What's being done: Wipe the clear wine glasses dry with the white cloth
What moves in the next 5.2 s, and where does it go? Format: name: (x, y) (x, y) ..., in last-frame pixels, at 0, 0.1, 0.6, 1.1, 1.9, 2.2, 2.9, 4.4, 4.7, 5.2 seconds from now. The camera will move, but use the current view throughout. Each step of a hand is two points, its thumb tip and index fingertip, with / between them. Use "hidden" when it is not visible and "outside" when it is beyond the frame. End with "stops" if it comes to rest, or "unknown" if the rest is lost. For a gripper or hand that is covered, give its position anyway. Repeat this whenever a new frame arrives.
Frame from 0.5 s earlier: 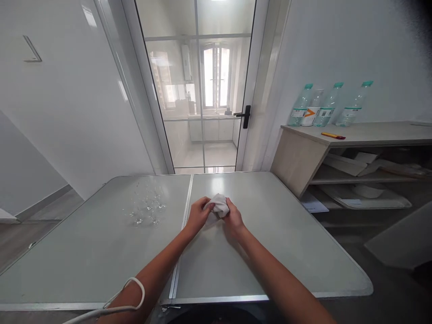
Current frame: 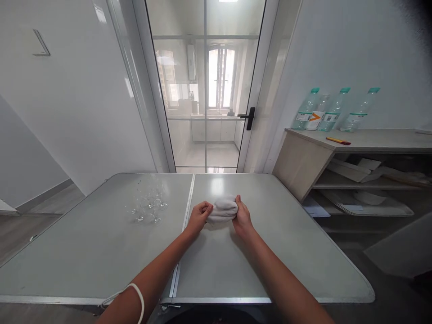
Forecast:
white cloth: (223, 210) (222, 210) (222, 212) (221, 211) (213, 224) (218, 223) (226, 213) (217, 214) (217, 212) (216, 217)
clear wine glass: (154, 208) (154, 208) (154, 208) (154, 208) (154, 208) (154, 208) (152, 206) (206, 224) (210, 215) (203, 224)
left hand: (212, 204)/(211, 212) (211, 203)/(209, 212) (214, 210)/(209, 209) (212, 204)/(211, 203) (209, 202)/(205, 200) (204, 201)/(201, 201) (162, 211)/(147, 209) (211, 216)/(212, 230) (214, 220)/(212, 208) (208, 219)/(203, 228)
right hand: (237, 195)/(230, 202) (238, 195)/(230, 198) (224, 207)/(226, 193) (228, 209)/(231, 186) (220, 211)/(220, 197) (223, 207)/(224, 201) (232, 199)/(234, 201) (227, 213)/(218, 204) (229, 197)/(219, 192) (221, 223)/(215, 199)

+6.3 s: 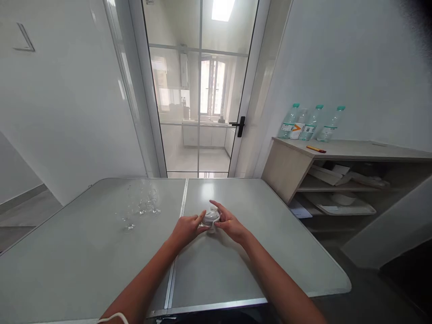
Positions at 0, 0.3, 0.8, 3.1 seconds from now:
white cloth: (211, 220) (214, 220) (211, 220) (223, 224)
clear wine glass: (205, 221) (203, 228) (204, 223) (211, 227)
left hand: (208, 228)/(206, 214) (210, 229)/(209, 231) (205, 230)/(206, 216) (215, 226)/(213, 227)
right hand: (212, 225)/(209, 202) (211, 227)/(207, 207) (210, 218)/(209, 205) (224, 206)/(213, 204)

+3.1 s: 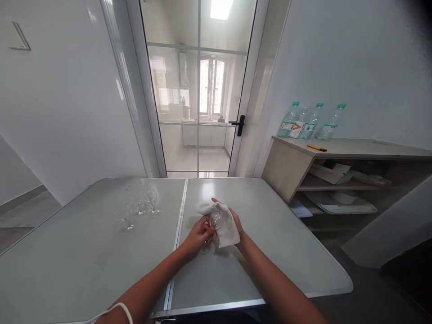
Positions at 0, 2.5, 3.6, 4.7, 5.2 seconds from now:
white cloth: (223, 224) (204, 233) (209, 237) (206, 228) (208, 230)
clear wine glass: (211, 227) (207, 212) (204, 215) (198, 218) (199, 217)
left hand: (215, 226)/(213, 226) (207, 219)/(205, 223) (198, 211)/(205, 207) (203, 213)/(197, 205) (206, 215)/(199, 208)
right hand: (224, 205)/(212, 203) (204, 221)/(199, 228) (207, 224)/(208, 227) (206, 225)/(204, 223) (208, 225)/(207, 224)

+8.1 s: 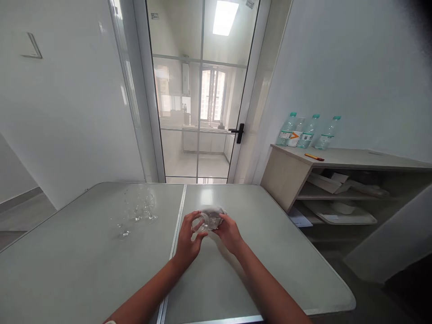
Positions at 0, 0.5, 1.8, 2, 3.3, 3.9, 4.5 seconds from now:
white cloth: (212, 219) (214, 219) (219, 212) (210, 223) (209, 223) (210, 226) (213, 221)
left hand: (205, 230)/(200, 213) (205, 231)/(201, 214) (206, 228)/(203, 212) (206, 230)/(203, 212) (201, 223)/(197, 209) (203, 225)/(200, 209) (197, 222)/(190, 207)
right hand: (222, 210)/(216, 211) (222, 211)/(215, 213) (220, 217)/(216, 210) (211, 228)/(205, 222) (209, 233)/(209, 231) (211, 236)/(210, 235) (220, 215)/(213, 217)

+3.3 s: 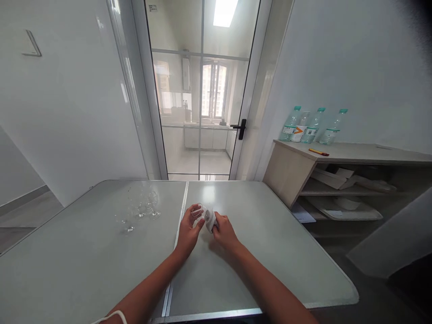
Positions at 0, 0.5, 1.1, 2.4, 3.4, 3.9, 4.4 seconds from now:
white cloth: (211, 220) (212, 223) (215, 217) (214, 224) (220, 224) stops
left hand: (203, 219)/(199, 206) (205, 221)/(202, 206) (199, 219)/(192, 204) (205, 224)/(200, 207) (207, 223)/(202, 210) (206, 221)/(201, 210) (195, 210)/(200, 211)
right hand: (211, 229)/(211, 227) (213, 232)/(213, 231) (222, 212)/(215, 213) (217, 209)/(208, 210) (222, 208)/(218, 215) (222, 211)/(219, 218) (225, 208)/(220, 217)

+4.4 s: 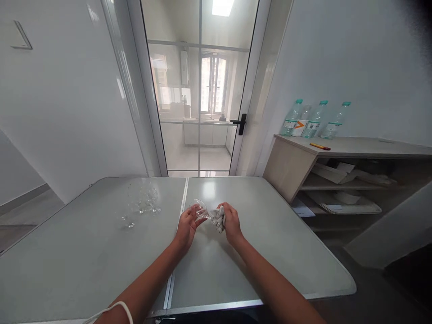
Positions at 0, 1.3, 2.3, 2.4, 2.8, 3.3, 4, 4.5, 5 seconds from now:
white cloth: (219, 219) (209, 216) (223, 210) (224, 218) (211, 234) (207, 233) (225, 225) (230, 223) (231, 221)
clear wine glass: (205, 213) (205, 219) (199, 212) (198, 213) (197, 212) (204, 213) (231, 198) (239, 196) (239, 196)
clear wine glass: (154, 197) (154, 197) (154, 197) (154, 197) (154, 197) (154, 197) (154, 197) (152, 196) (170, 195)
left hand: (194, 206)/(200, 206) (205, 217)/(203, 203) (202, 215)/(195, 200) (201, 214)/(193, 200) (203, 213)/(193, 200) (208, 217)/(198, 201) (165, 204)/(154, 201) (164, 199)/(151, 200) (172, 196)/(172, 195)
right hand: (225, 203)/(220, 212) (209, 221)/(206, 220) (227, 202)/(225, 208) (222, 207)/(222, 213) (212, 236)/(199, 224) (212, 236)/(200, 229) (224, 222)/(225, 210) (229, 217)/(231, 207) (232, 214)/(234, 208)

